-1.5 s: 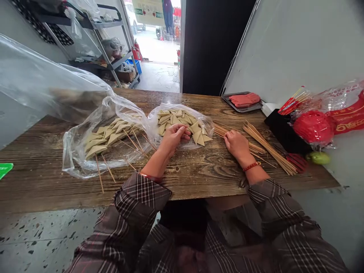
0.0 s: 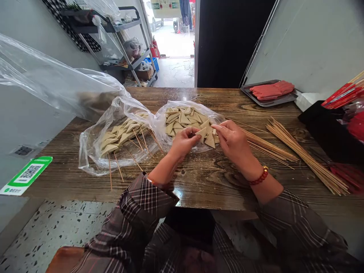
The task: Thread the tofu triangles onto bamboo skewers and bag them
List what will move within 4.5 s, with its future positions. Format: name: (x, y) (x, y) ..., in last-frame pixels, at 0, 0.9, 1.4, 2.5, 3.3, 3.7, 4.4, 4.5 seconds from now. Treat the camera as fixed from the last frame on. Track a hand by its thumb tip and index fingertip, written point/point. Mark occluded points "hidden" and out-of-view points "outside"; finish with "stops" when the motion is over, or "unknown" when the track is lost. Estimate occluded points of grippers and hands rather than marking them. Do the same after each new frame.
tofu triangle: (202, 133) (196, 133) (209, 130) (197, 126) (197, 127) (198, 127) (201, 129) (202, 129)
left hand: (203, 136)/(202, 135) (196, 134)/(197, 132) (209, 144)/(210, 138) (202, 128)/(202, 123) (199, 123)/(198, 122) (199, 124)/(198, 122) (204, 128)/(202, 124) (205, 129)/(203, 124)
right hand: (218, 131)/(208, 126) (214, 136)/(213, 134) (221, 128)/(217, 123) (216, 133)/(209, 131) (215, 134)/(207, 131) (216, 135)/(208, 130) (213, 135)/(208, 134) (212, 135)/(208, 135)

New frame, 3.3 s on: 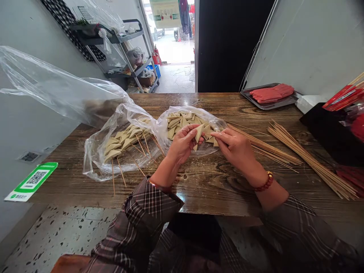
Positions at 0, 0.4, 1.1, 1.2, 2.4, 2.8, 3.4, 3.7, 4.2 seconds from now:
left hand: (201, 128)/(200, 127) (200, 128)/(200, 127) (205, 133)/(204, 128) (206, 133)/(205, 129) (202, 133)/(206, 127) (203, 133)/(207, 129) (197, 129)/(199, 125) (197, 129)/(200, 126) (199, 130)/(202, 128)
right hand: (216, 139)/(209, 135) (217, 139)/(210, 135) (215, 139)/(210, 138) (214, 139)/(210, 139) (212, 141)/(208, 143) stops

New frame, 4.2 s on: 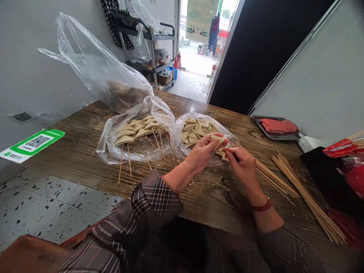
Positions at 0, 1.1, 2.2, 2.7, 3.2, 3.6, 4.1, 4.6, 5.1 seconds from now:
bamboo skewer: (226, 150) (234, 147) (226, 151) (226, 151) (226, 150) (226, 150) (226, 151) (225, 150) (221, 151)
tofu triangle: (218, 140) (228, 140) (220, 146) (220, 145) (220, 145) (220, 146) (220, 146) (221, 145) (217, 142)
tofu triangle: hidden (206, 149) (208, 132) (209, 134) (210, 134) (211, 135) (211, 135) (210, 134) (206, 132)
left hand: (222, 140)/(223, 138) (207, 146)/(206, 147) (208, 133)/(207, 132) (210, 133)/(209, 133) (212, 133)/(209, 133) (214, 135)/(210, 133) (216, 137)/(211, 135) (221, 141)/(218, 140) (218, 139)/(215, 141)
right hand: (227, 152)/(222, 153) (236, 149)/(231, 148) (230, 153)/(224, 152) (230, 153)/(224, 151) (230, 153)/(224, 151) (229, 153)/(224, 151) (229, 153)/(223, 152) (226, 153)/(221, 151) (223, 154)/(218, 152)

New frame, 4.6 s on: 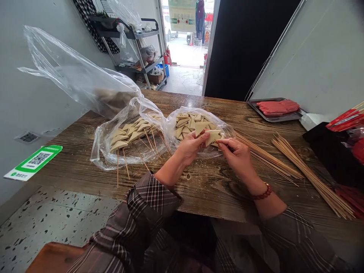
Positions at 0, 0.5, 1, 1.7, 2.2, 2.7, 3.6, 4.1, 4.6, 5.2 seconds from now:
tofu triangle: (213, 136) (209, 135) (213, 137) (211, 139) (210, 139) (210, 138) (208, 139) (204, 136) stops
left hand: (211, 133)/(209, 132) (208, 131)/(206, 134) (210, 132)/(210, 134) (198, 124)/(199, 128) (202, 127)/(203, 132) (204, 128)/(203, 135) (208, 131)/(211, 131) (203, 127)/(206, 129) (204, 127)/(208, 130) (200, 124)/(204, 128)
right hand: (219, 144)/(214, 143) (216, 146)/(211, 145) (217, 145)/(213, 144) (217, 146)/(212, 146) (216, 146)/(212, 146) (216, 146)/(211, 146) (213, 147)/(209, 146) (213, 148)/(209, 147) stops

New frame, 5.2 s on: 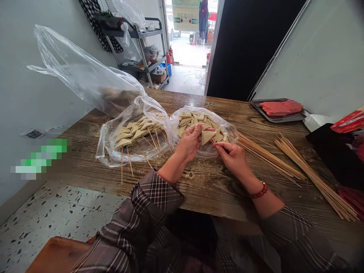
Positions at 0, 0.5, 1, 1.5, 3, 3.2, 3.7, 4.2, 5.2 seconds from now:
bamboo skewer: (215, 143) (219, 145) (236, 133) (234, 134) (224, 145) (224, 146) stops
tofu triangle: (207, 136) (214, 141) (233, 129) (232, 129) (220, 143) stops
tofu triangle: (203, 127) (211, 133) (229, 120) (228, 119) (212, 136) stops
tofu triangle: hidden hidden hidden (208, 128) (193, 121) (194, 122) (194, 122) (195, 121) (196, 124)
left hand: (204, 123)/(207, 127) (212, 128)/(216, 133) (205, 129)/(206, 130) (213, 137)/(213, 132) (194, 121)/(191, 120) (193, 120)/(190, 120) (193, 121)/(191, 121) (195, 121)/(192, 121) (200, 123)/(193, 132)
right hand: (216, 146)/(211, 148) (216, 146)/(215, 153) (237, 135)/(232, 137) (236, 134)/(231, 136) (225, 146)/(222, 149) (224, 148)/(221, 150) stops

